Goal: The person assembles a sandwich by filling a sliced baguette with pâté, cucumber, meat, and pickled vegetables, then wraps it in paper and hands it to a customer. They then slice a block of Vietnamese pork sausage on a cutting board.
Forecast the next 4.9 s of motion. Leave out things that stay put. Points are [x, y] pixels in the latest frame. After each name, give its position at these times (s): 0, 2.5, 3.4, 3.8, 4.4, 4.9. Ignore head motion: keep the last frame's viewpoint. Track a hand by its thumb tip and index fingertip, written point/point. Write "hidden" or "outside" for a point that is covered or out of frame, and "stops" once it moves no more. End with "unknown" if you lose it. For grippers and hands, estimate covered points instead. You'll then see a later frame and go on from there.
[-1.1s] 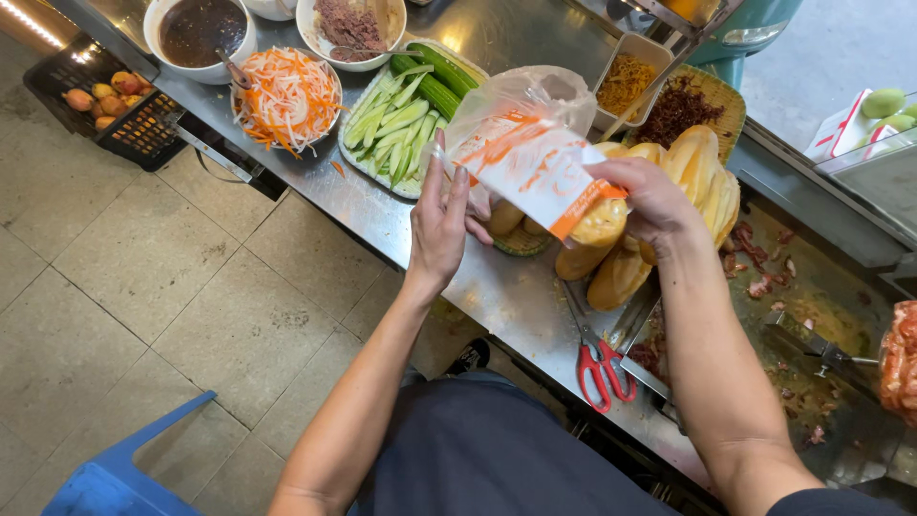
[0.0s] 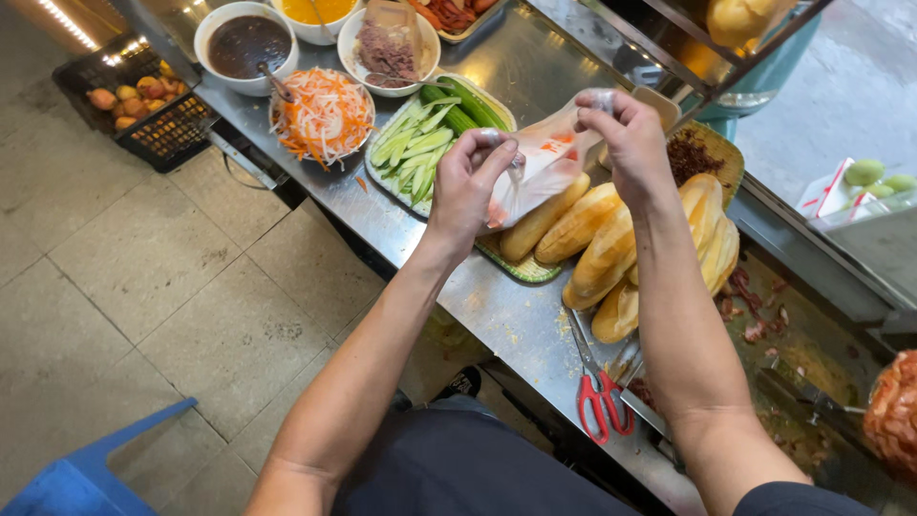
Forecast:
paper-wrapped sandwich: [530, 175] [820, 80] [725, 56] [731, 73] [720, 57] [756, 21]
clear plastic bag: [542, 161] [829, 71] [733, 47] [739, 62] [725, 50] [760, 18]
green banknote: hidden hidden outside [800, 1] [787, 15] [827, 44]
left hand: [509, 146]/[509, 143] [871, 90]/[853, 116] [831, 72]/[817, 61] [835, 78]/[827, 83] [817, 62]/[811, 72] [856, 92]/[851, 118]
right hand: [580, 116]/[575, 108] [912, 22]/[905, 27] [810, 1]/[797, 13] [801, 3]/[799, 11] [791, 12]/[774, 18] [810, 49]/[795, 48]

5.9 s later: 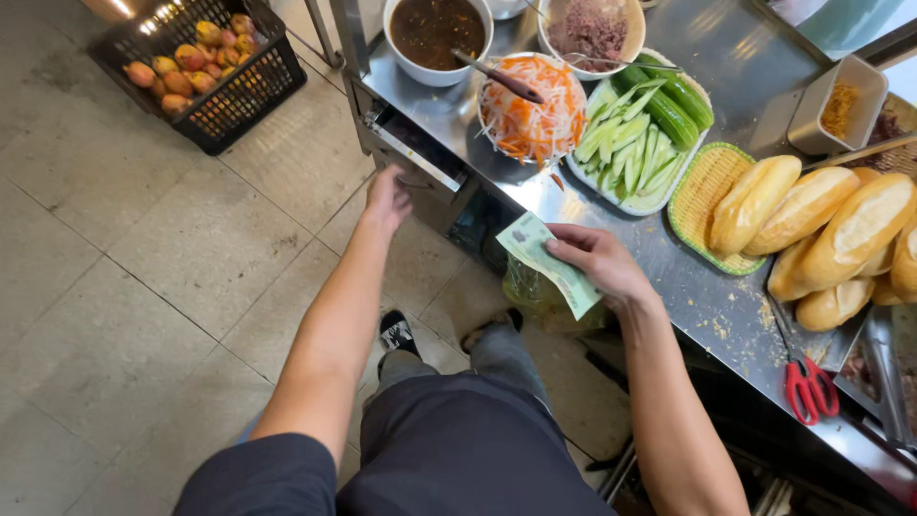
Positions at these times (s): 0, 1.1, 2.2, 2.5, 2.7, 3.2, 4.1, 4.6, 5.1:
green banknote: [549, 264] [292, 166] [292, 166] [292, 166] [292, 166] [292, 166] [292, 166] [292, 166] hidden
metal cash drawer: [415, 155] [393, 185] stops
bunch of banknotes: hidden [408, 129] [311, 231] [306, 220] [308, 211] [354, 218] [321, 221] [333, 215] [353, 212]
left hand: [403, 165]/[403, 170] [339, 239]/[348, 235] [302, 217]/[308, 206] [302, 214]/[315, 203] [298, 202]/[319, 200] [354, 220]/[353, 213] [319, 211]/[333, 210] [310, 192]/[341, 196] [352, 211]/[355, 202]
right hand: [549, 245]/[542, 233] [419, 198]/[393, 171] [395, 236]/[360, 216] [384, 214]/[387, 213] [404, 171]/[404, 172] [383, 169]/[388, 160] [394, 150]/[401, 142] [390, 178]/[391, 144] [362, 200]/[376, 231]

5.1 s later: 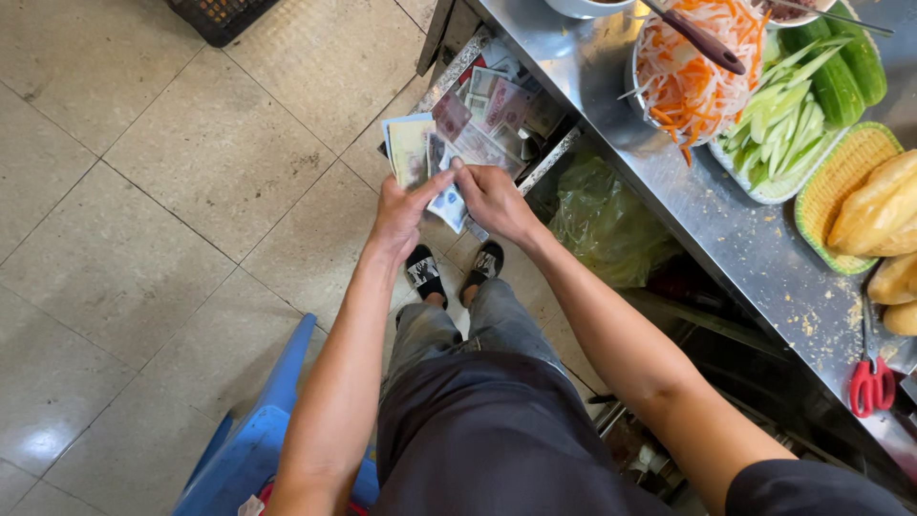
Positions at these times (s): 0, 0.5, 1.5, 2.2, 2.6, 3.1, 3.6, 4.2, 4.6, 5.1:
bunch of banknotes: [424, 165] [402, 178] outside outside outside outside hidden hidden hidden hidden
left hand: [448, 180]/[446, 165] [412, 187]/[406, 171] outside outside outside outside outside outside outside [438, 79]/[523, 13]
right hand: [454, 163]/[462, 198] [521, 125]/[522, 117] outside outside outside outside outside outside outside [482, 134]/[500, 109]

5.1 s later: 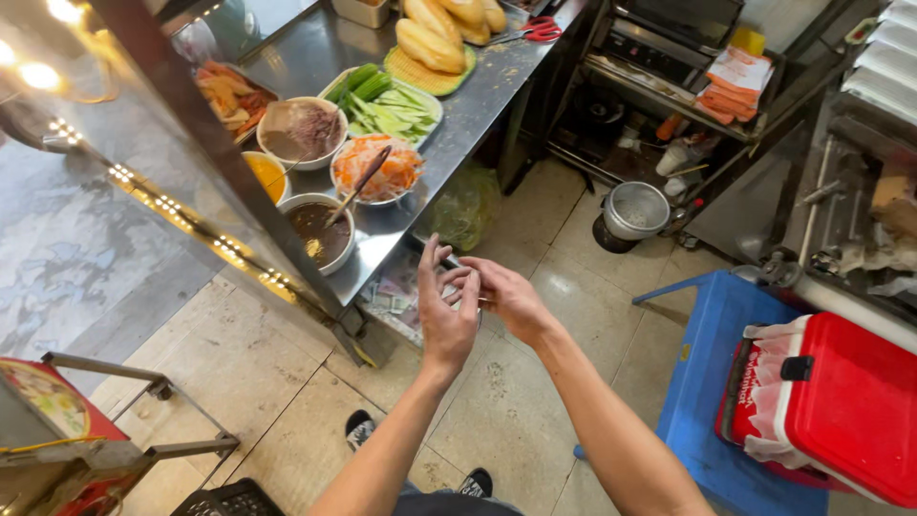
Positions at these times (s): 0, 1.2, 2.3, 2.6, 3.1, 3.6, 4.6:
baguette: hidden outside outside outside outside [438, 14] [434, 25]
left hand: [473, 282]/[437, 244] [503, 51]/[476, 51] [476, 4]/[447, 7] outside outside [474, 3]/outside [459, 35]/[432, 12]
right hand: [480, 266]/[458, 261] [513, 39]/[501, 43] outside outside outside [457, 4]/outside [458, 9]/outside

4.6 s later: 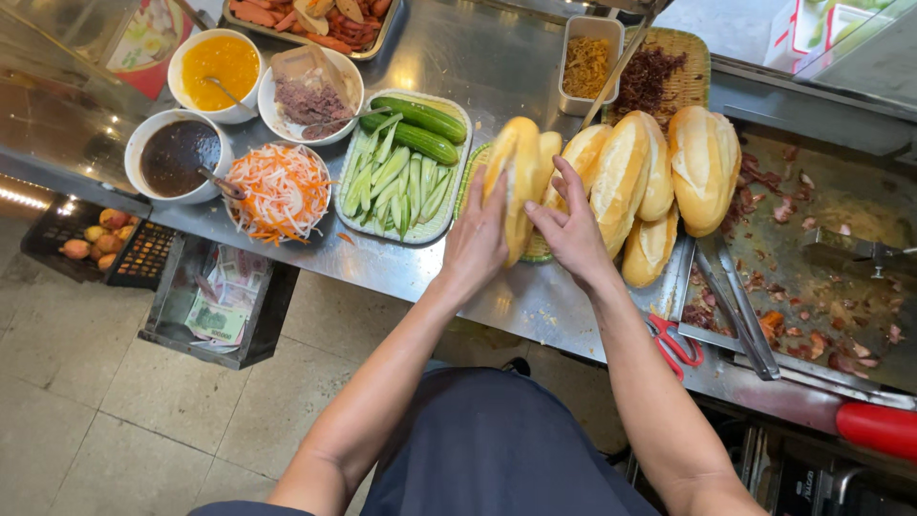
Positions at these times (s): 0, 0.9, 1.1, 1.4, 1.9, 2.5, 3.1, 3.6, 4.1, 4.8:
baguette: [514, 183] [463, 207] [463, 207] hidden hidden hidden hidden hidden hidden hidden
left hand: [497, 225]/[502, 172] [200, 301]/[187, 265] outside/[8, 362] outside outside outside outside outside outside outside
right hand: [531, 207]/[556, 161] [278, 256]/[281, 265] [66, 333]/[74, 340] outside outside outside outside outside outside outside

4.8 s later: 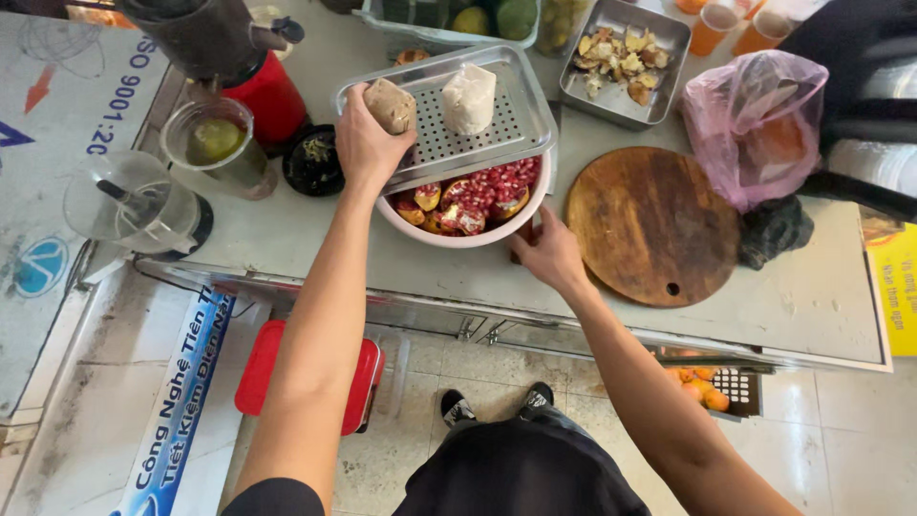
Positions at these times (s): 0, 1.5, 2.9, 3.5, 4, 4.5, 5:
brown pork sausage block: [388, 106] [693, 197] [683, 191] [689, 191] [689, 207] [689, 207] [664, 201]
wooden-handled cleaver: [533, 222] [725, 198] [703, 214] [704, 204] [705, 237] [718, 202] [698, 194]
left hand: [414, 131]/[368, 82] [672, 231]/[662, 174] [667, 225]/[665, 175] [688, 225]/[681, 169] [690, 210]/[689, 205] [688, 175]/[684, 162] [665, 223]/[663, 194]
right hand: [513, 240]/[533, 209] [739, 260]/[727, 247] [719, 277]/[711, 271] [725, 254]/[713, 271] [710, 261]/[708, 257] [727, 265]/[719, 254] [711, 256]/[706, 245]

